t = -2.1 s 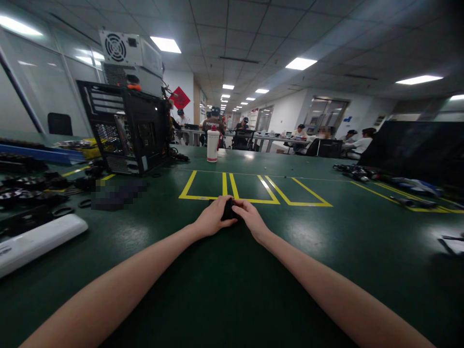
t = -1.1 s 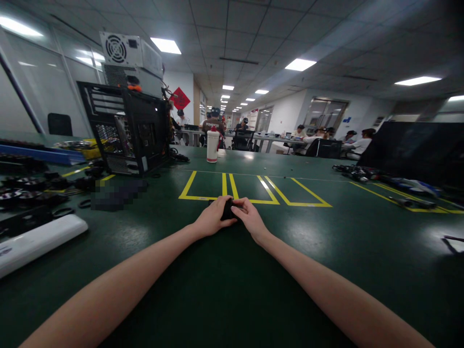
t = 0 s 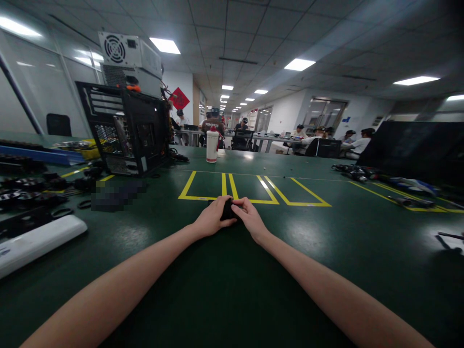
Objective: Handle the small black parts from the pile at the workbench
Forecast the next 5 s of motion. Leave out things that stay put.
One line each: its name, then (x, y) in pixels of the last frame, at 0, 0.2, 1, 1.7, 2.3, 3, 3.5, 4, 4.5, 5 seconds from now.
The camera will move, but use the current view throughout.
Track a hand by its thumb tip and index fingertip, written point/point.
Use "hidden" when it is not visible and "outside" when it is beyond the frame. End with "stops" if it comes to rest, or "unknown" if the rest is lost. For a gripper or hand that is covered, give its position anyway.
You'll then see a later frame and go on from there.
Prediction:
left hand: (235, 221)/(233, 199) (235, 221)/(234, 199) (236, 221)/(234, 199) (235, 221)/(234, 199) (236, 221)/(233, 198) (236, 221)/(233, 199) (235, 220)/(233, 198) (235, 221)/(234, 199) (236, 221)/(234, 199) (231, 212)/(224, 197)

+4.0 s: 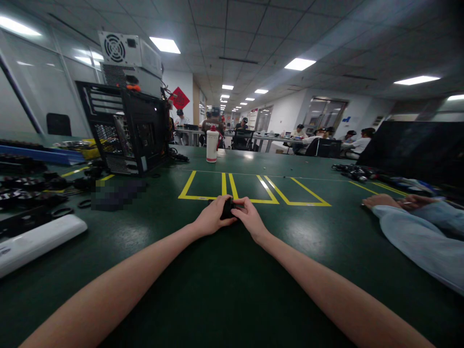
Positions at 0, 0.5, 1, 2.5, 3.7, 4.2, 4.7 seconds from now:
stack of small black parts: (227, 209) (228, 209) (222, 205) (219, 210) (47, 302) (82, 278) (106, 261)
left hand: (235, 220)/(233, 198) (235, 220)/(233, 198) (230, 211)/(223, 196) (225, 217)/(223, 200) unknown
right hand: (233, 210)/(234, 203) (233, 210)/(235, 203) (237, 209)/(236, 202) (247, 213)/(244, 203) (14, 338)/(76, 280) (220, 232)/(217, 226) (242, 203)/(245, 215)

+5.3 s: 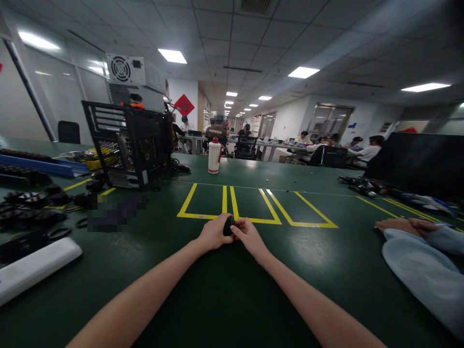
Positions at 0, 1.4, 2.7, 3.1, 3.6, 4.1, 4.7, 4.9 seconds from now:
left hand: (234, 238)/(233, 216) (234, 248)/(235, 222) stops
right hand: (234, 226)/(235, 225) (232, 239)/(233, 230) stops

